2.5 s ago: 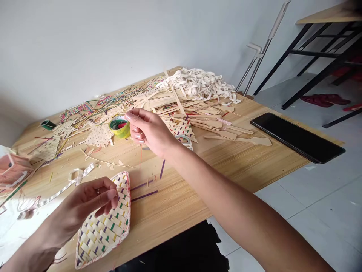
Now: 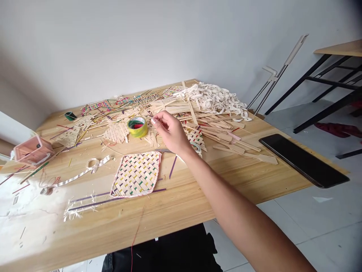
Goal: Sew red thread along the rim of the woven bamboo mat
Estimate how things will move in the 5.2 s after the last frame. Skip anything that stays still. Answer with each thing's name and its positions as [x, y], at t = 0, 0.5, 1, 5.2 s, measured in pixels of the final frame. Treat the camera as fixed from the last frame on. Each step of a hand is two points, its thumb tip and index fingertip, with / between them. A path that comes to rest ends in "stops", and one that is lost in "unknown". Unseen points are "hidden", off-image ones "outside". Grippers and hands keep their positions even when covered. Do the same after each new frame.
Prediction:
woven bamboo mat with white rim: [136, 175] [137, 178] [137, 179] [79, 211]
needle with red thread: [152, 122] [153, 119] [162, 108] hidden
right hand: [151, 119]/[153, 124] [152, 117]/[153, 122] [161, 106]/[161, 112] unknown

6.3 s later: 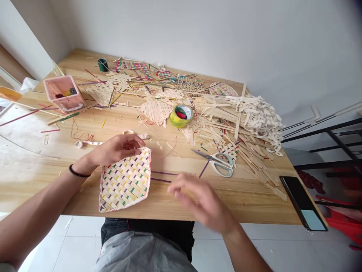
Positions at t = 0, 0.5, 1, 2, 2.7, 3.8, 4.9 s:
woven bamboo mat with white rim: [125, 181] [125, 180] [122, 182] [141, 185] [142, 179] [142, 187] [142, 193]
needle with red thread: [168, 189] [160, 147] [183, 132] [168, 150] [162, 158] [159, 160] [157, 162]
left hand: [143, 153]/[144, 150] [141, 150]/[142, 149] [141, 151]/[142, 152] [156, 153]/[155, 156] [156, 153]/[154, 164] [158, 157]/[153, 167] [158, 164]/[156, 171]
right hand: [172, 199]/[167, 199] [163, 146]/[160, 150] [185, 131]/[183, 133] [174, 151]/[169, 149] [169, 157]/[164, 161] [166, 160]/[163, 164] [160, 160]/[160, 165]

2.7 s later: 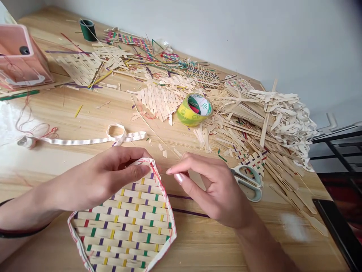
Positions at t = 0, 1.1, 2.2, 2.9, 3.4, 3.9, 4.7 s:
woven bamboo mat with white rim: [124, 223] [124, 236] [124, 248] [124, 251] [123, 250] [122, 249] [121, 245]
needle with red thread: [165, 174] [160, 178] [157, 182] [156, 185] [156, 185] [155, 186] [153, 188]
left hand: [157, 168]/[151, 186] [159, 173]/[148, 189] [158, 185]/[153, 196] [155, 189]/[150, 198] [155, 187]/[150, 197] [156, 188]/[145, 198] [155, 183]/[143, 194]
right hand: [178, 173]/[169, 180] [172, 179]/[167, 185] [162, 178]/[161, 188] [162, 180]/[161, 191] [162, 181]/[160, 193] [159, 181]/[161, 195] [158, 182]/[159, 199]

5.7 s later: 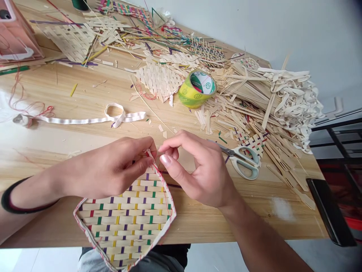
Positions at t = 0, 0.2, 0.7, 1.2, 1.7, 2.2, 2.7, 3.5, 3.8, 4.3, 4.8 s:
woven bamboo mat with white rim: [126, 214] [126, 214] [131, 212] [137, 213] [140, 209] [138, 211] [143, 215] [145, 213] [146, 212] [145, 215] [141, 211]
needle with red thread: [157, 155] [158, 157] [158, 158] [162, 155] [158, 154] [169, 151] [173, 155] [158, 162] [156, 160] [157, 163] [169, 152]
left hand: [157, 161]/[148, 172] [159, 161]/[148, 172] [160, 159]/[151, 169] [156, 158]/[148, 166] [157, 154]/[148, 166] [155, 155]/[145, 168] [157, 156]/[145, 169] [155, 152]/[148, 165] [156, 154]/[150, 166] [157, 155]/[146, 169] [151, 152]/[140, 165]
right hand: [163, 155]/[163, 158] [163, 155]/[164, 164] [161, 155]/[162, 164] [164, 151]/[167, 157] [161, 156]/[156, 160] [169, 153]/[170, 157] [176, 148]/[172, 164] [153, 166]/[150, 165] [153, 166]/[149, 166] [164, 165]/[163, 170] [169, 152]/[169, 155]

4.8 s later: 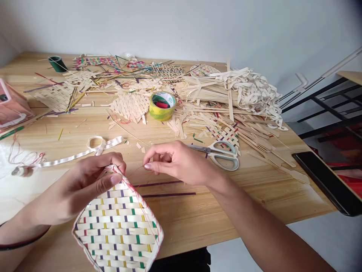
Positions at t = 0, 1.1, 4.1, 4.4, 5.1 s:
woven bamboo mat with white rim: [118, 226] [115, 230] hidden hidden [126, 231]
needle with red thread: [142, 168] [181, 119] [135, 177] [133, 176] [131, 177]
right hand: [141, 168]/[144, 170] [187, 116]/[194, 122] [137, 175]/[138, 182] [134, 174]/[137, 180] [133, 170]/[138, 184]

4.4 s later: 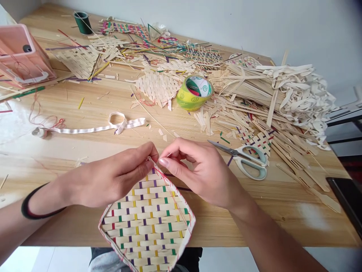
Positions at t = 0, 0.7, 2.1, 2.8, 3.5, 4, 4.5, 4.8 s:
woven bamboo mat with white rim: hidden [145, 216] [143, 218] [151, 223] [157, 223] [155, 220] [152, 217] [152, 221]
needle with red thread: [158, 162] [157, 162] [155, 163] [161, 155] [159, 168] [162, 168] [186, 132] [221, 107]
right hand: [160, 160]/[163, 166] [161, 155]/[165, 171] [160, 160]/[161, 169] [163, 153]/[158, 159] [157, 171]/[159, 174] [161, 166]/[166, 176] [187, 136]/[188, 142] [226, 108]/[226, 112]

